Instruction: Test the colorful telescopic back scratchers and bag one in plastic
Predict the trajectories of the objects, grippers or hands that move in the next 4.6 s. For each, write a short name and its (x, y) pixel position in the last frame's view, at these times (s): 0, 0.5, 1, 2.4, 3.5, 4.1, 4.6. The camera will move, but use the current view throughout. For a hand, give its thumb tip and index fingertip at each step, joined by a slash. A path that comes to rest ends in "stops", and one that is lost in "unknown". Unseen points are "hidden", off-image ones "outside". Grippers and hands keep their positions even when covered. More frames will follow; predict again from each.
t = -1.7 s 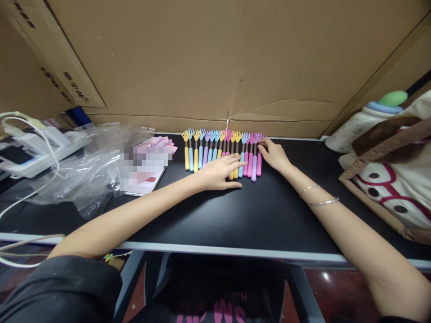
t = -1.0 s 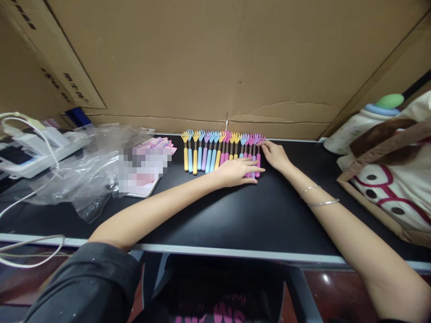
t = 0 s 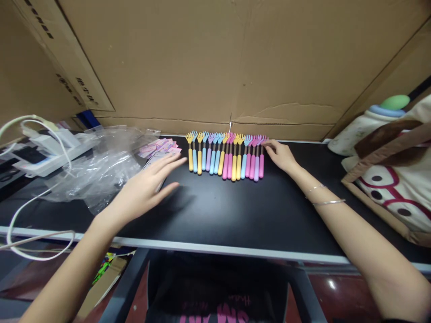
left hand: (177, 183)/(184, 160) (119, 200)/(122, 176) (127, 181)/(127, 166) (227, 197)/(235, 194) stops
right hand: (268, 147)/(262, 144) (284, 150)/(280, 149) (283, 151)/(279, 149) (247, 206)/(238, 200) (252, 214)/(237, 199) (249, 213)/(235, 196) (249, 213)/(234, 197)

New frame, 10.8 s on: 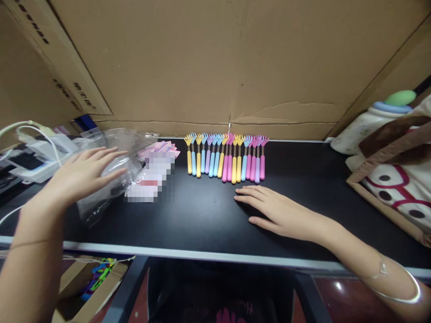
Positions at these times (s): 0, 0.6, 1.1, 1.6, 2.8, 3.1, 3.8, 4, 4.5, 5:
clear plastic sleeve bag: hidden hidden (114, 146) (135, 127) (237, 197) (255, 177) (237, 185) (239, 193) (231, 182) (236, 189)
left hand: (125, 168)/(125, 152) (102, 175)/(103, 167) (99, 155)/(95, 157) (114, 117)/(116, 121) (247, 186)/(255, 196) (240, 204)/(251, 209) (228, 198)/(231, 202) (230, 209)/(225, 211) (213, 175)/(214, 167) (208, 186)/(211, 186)
right hand: (249, 218)/(236, 200) (248, 220)/(235, 199) (248, 219)/(235, 200) (248, 219)/(235, 200) (250, 209)/(237, 194) (261, 188)/(246, 168) (266, 175)/(266, 152) (263, 177)/(258, 169) (269, 174)/(266, 173) (270, 177)/(269, 174)

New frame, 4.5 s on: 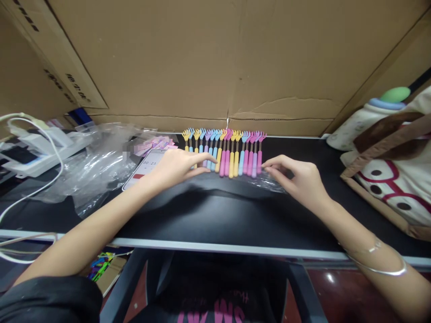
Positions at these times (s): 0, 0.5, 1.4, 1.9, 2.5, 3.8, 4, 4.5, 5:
clear plastic sleeve bag: (229, 176) (233, 183) (230, 180) (222, 182) (224, 182) (226, 189) (226, 188) (226, 188) (226, 183)
left hand: (211, 169)/(212, 161) (206, 180)/(209, 180) (209, 176)/(213, 161) (219, 189)/(225, 173) (221, 191)/(226, 173) (227, 198)/(231, 179) (226, 192)/(230, 180) (225, 191)/(229, 182) (223, 185)/(225, 170)
right hand: (267, 168)/(263, 168) (267, 171)/(266, 168) (262, 172)/(260, 163) (256, 180)/(252, 168) (253, 185)/(252, 175) (248, 191)/(252, 190) (249, 190)/(252, 189) (249, 196)/(252, 192) (251, 187)/(255, 187)

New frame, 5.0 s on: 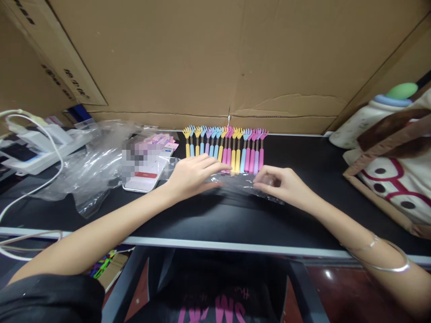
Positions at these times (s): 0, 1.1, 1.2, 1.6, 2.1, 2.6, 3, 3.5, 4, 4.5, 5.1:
pink telescopic back scratcher: (261, 151) (261, 151) (261, 151) (261, 152) (280, 152) (300, 150) (297, 151) (290, 160) (297, 153) (307, 142) (306, 165)
right hand: (253, 185)/(257, 185) (269, 170)/(263, 171) (273, 164)/(271, 159) (263, 163)/(260, 156) (278, 157)/(283, 156) (299, 153)/(301, 151) (296, 154)/(295, 153) (288, 162)/(289, 162) (295, 154)/(296, 155) (303, 150)/(302, 147) (306, 168)/(299, 174)

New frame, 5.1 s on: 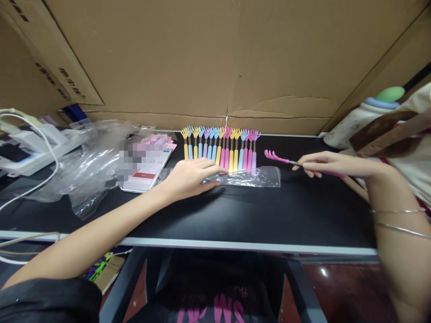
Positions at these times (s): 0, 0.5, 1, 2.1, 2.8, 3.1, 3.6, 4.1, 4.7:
pink telescopic back scratcher: (302, 165) (299, 182) (292, 178) (289, 180) (273, 179) (267, 178) (266, 179) (261, 178) (256, 177)
right hand: (302, 168)/(295, 174) (298, 184)/(298, 189) (292, 180)/(287, 185) (290, 186)/(287, 186) (273, 185)/(270, 186) (268, 185)/(266, 186) (270, 183)/(265, 185) (263, 183)/(260, 182) (260, 181)/(258, 177)

